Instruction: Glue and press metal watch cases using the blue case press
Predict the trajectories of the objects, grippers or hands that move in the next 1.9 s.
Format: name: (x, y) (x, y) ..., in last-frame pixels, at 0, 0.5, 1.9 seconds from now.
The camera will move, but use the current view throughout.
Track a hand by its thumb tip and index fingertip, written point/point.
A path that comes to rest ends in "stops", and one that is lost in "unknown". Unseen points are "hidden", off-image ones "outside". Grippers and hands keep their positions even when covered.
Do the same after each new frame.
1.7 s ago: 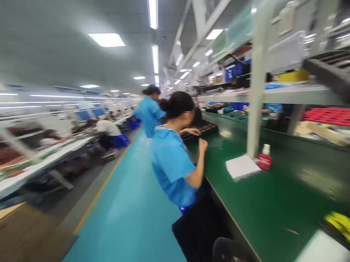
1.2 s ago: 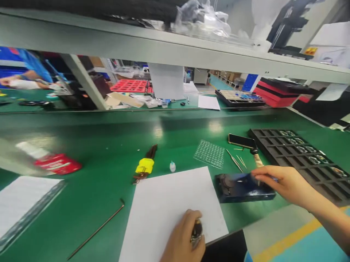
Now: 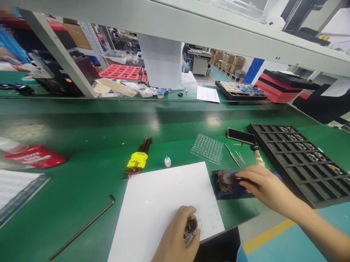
metal watch case: (190, 228) (193, 203) (217, 181)
left hand: (191, 228)/(194, 212) (199, 204)/(190, 193) (217, 188)/(221, 178)
right hand: (243, 179)/(237, 178) (264, 213)/(259, 213) (244, 204)/(241, 202)

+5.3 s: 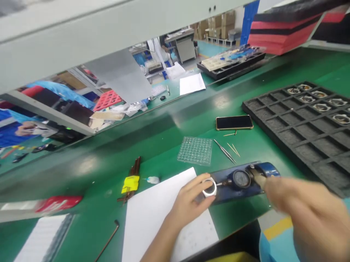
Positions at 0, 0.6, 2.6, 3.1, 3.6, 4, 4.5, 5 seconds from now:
metal watch case: (209, 188) hidden hidden hidden outside outside hidden hidden
metal watch case: hidden hidden outside (304, 186) (178, 248) (176, 253) (174, 232) (150, 241)
right hand: (278, 177)/(273, 197) (256, 185)/(251, 178) outside unknown

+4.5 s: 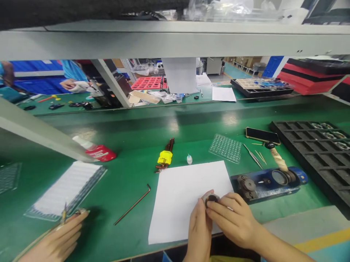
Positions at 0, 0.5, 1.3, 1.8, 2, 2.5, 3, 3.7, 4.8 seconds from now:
metal watch case: (212, 200) (187, 202) (195, 212) (202, 213) stops
small glue bottle with blue tip: (189, 159) (189, 159) (224, 194) (229, 207) (228, 207) (229, 210) (229, 211) (229, 212) (229, 214)
left hand: (199, 200)/(208, 193) (176, 197)/(189, 195) (207, 219)/(199, 201) (208, 219)/(207, 207) stops
right hand: (222, 220)/(205, 214) (205, 182)/(205, 164) (228, 185)/(222, 188) (227, 198)/(225, 209) (225, 199)/(224, 210) (222, 203)/(223, 213) (222, 203)/(223, 213) (222, 203)/(223, 213) (222, 206)/(223, 214)

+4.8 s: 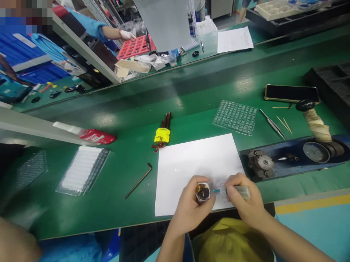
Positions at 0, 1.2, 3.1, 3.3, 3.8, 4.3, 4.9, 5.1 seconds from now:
small glue bottle with blue tip: (235, 191) (208, 158) (179, 138) stops
right hand: (225, 186)/(226, 194) (205, 163)/(199, 154) (230, 111)/(231, 108) (229, 110)/(232, 108) (238, 105)/(237, 108) (278, 159)/(280, 166) (279, 157)/(277, 163) (279, 156)/(277, 162)

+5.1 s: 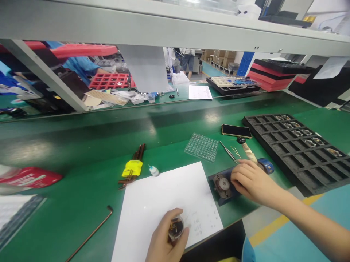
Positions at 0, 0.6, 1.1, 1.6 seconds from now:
metal watch case: (176, 229) (174, 224) (189, 204) (204, 190)
left hand: (185, 224)/(180, 214) (185, 219)/(174, 209) (180, 197)/(185, 194) (204, 198)/(203, 189)
right hand: (233, 178)/(233, 183) (252, 181)/(249, 185) (281, 182)/(283, 185) (270, 176)/(269, 180)

